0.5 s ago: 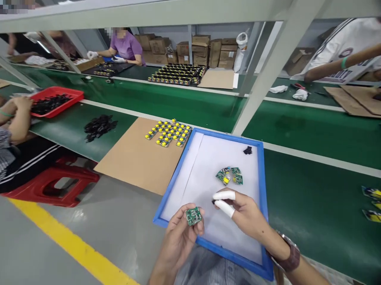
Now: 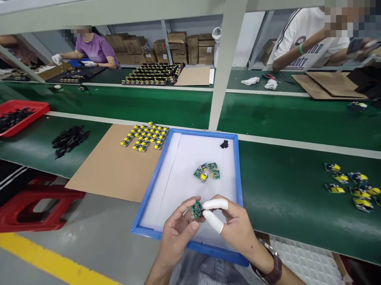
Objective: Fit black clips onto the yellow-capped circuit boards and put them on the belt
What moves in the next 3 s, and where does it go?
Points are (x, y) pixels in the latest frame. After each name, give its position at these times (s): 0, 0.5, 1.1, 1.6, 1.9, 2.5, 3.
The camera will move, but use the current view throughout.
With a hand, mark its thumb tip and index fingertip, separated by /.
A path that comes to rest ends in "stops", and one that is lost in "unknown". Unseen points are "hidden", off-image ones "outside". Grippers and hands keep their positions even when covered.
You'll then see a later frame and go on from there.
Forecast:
green circuit board with yellow cap: (197, 209) (203, 211) (203, 213) stops
left hand: (196, 221)/(196, 202) (204, 222)/(200, 205) (205, 223)/(203, 210) (208, 222)/(206, 208) (209, 219)/(207, 207) (209, 221)/(207, 207) (209, 223)/(206, 209)
right hand: (207, 213)/(203, 210) (213, 217)/(206, 214) (213, 219)/(203, 215) (216, 217)/(204, 213) (214, 214)/(206, 213) (214, 214)/(209, 210) (213, 217)/(206, 213)

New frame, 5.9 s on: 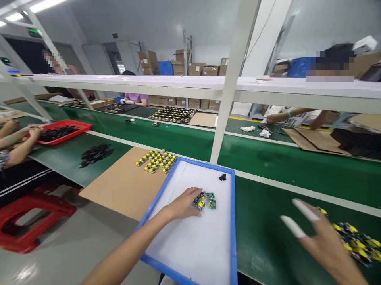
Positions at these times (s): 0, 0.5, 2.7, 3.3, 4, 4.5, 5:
bunch of yellow-capped circuit boards: (204, 201) (199, 205) (264, 212) stops
small black clip: hidden hidden (199, 192) (191, 195) (206, 212) (208, 220) (207, 222)
left hand: (201, 218)/(204, 190) (178, 202)/(180, 189) (200, 194)/(202, 197) (191, 195)/(191, 200) (197, 219)/(208, 211) (207, 223)/(209, 222) (206, 224)/(206, 226)
right hand: (272, 218)/(276, 197) (195, 212)/(197, 205) (220, 195)/(214, 192) (216, 197)/(209, 193) (207, 218)/(207, 217) (211, 226)/(210, 223) (211, 227)/(209, 225)

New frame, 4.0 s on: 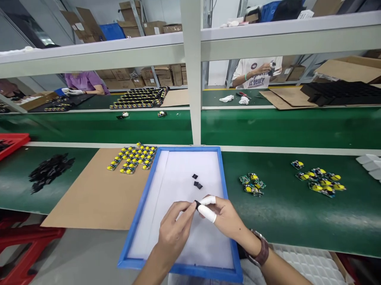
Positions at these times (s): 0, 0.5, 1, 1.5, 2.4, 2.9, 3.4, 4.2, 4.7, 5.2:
small black clip: (197, 204) (200, 212) (200, 214) (199, 214) (201, 217) (202, 219) (201, 219) (207, 230) (208, 231) (202, 223)
left hand: (189, 214)/(198, 204) (200, 216)/(201, 213) (199, 216)/(199, 218) (199, 216)/(200, 218) (201, 216)/(201, 219) (199, 221)/(202, 223) (199, 228)/(204, 224) (206, 234)/(212, 232) (206, 237)/(211, 234) (202, 225)/(203, 225)
right hand: (198, 211)/(198, 209) (204, 217)/(202, 215) (204, 218)/(202, 217) (204, 219)/(201, 217) (205, 223)/(200, 222) (209, 223)/(203, 220) (206, 228)/(200, 224) (209, 231)/(208, 230) (208, 236)/(208, 234) (207, 230)/(203, 225)

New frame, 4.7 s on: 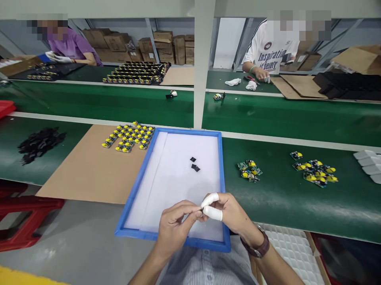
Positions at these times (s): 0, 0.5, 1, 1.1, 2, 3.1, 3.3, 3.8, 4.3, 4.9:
small black clip: (202, 210) (196, 202) (191, 202) (195, 201) (203, 216) (206, 218) (204, 213) (190, 204) (161, 191) (165, 192)
small black clip: (197, 169) (197, 169) (197, 169) (197, 169) (197, 169) (197, 169) (197, 169) (197, 169) (196, 169) (188, 200)
left hand: (199, 214)/(205, 212) (196, 204)/(197, 204) (196, 202)/(194, 204) (196, 204)/(196, 206) (202, 221)/(206, 210) (205, 221)/(210, 213) (203, 216)/(205, 209) (186, 202)/(188, 202) (165, 193)/(167, 184) (189, 201)/(190, 201)
right hand: (201, 214)/(201, 212) (201, 209)/(197, 204) (201, 215)/(191, 207) (202, 213)/(194, 210) (212, 225)/(207, 221) (208, 223)/(207, 218) (210, 217)/(208, 214) (207, 203)/(202, 199) (203, 172)/(199, 174) (195, 204)/(190, 200)

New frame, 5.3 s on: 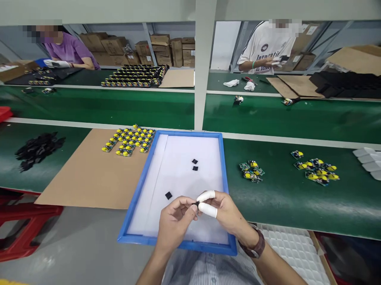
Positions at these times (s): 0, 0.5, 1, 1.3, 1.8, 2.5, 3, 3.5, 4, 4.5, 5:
small black clip: (196, 203) (202, 209) (198, 204) (197, 202) (198, 205) (199, 209) (198, 207) (201, 210) (199, 212) (204, 216) (200, 214)
left hand: (197, 206)/(197, 207) (202, 209)/(200, 213) (197, 204)/(197, 205) (196, 205)/(197, 201) (196, 208)/(199, 204) (197, 210)/(198, 209) (196, 215)/(195, 202) (199, 214)/(203, 209) (196, 217)/(200, 213) (199, 221)/(205, 218) (197, 222)/(194, 207)
right hand: (198, 209)/(197, 204) (204, 210)/(203, 210) (202, 214)/(197, 207) (204, 210)/(198, 203) (203, 210)/(199, 206) (205, 215)/(201, 212) (205, 218)/(197, 210) (206, 213)/(202, 212) (204, 216)/(201, 212) (207, 220)/(204, 216) (206, 220)/(200, 215)

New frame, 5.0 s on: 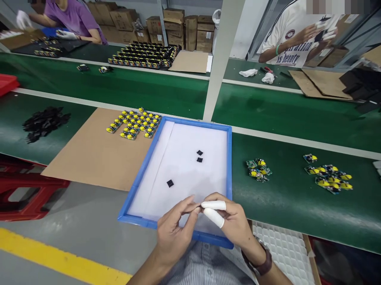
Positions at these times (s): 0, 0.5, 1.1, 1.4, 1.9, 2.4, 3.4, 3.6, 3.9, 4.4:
small black clip: (201, 206) (202, 213) (199, 206) (199, 205) (196, 205) (194, 203) (197, 205) (165, 182) (159, 184) (159, 184)
small black clip: (200, 160) (200, 160) (200, 160) (200, 160) (200, 160) (200, 160) (200, 160) (200, 160) (198, 161) (192, 171)
left hand: (196, 213)/(195, 198) (199, 218)/(201, 204) (198, 212)/(201, 208) (197, 207)/(198, 205) (196, 207)/(197, 204) (196, 206)/(199, 202) (195, 207)/(198, 205) (169, 187)/(172, 184) (155, 183)/(157, 176) (186, 210)/(190, 195)
right hand: (205, 212)/(200, 207) (204, 214)/(201, 212) (203, 210)/(201, 207) (204, 211)/(200, 203) (205, 216)/(196, 209) (202, 217)/(193, 210) (200, 211)/(195, 206) (204, 180)/(200, 172) (205, 163)/(203, 166) (195, 172)/(194, 176)

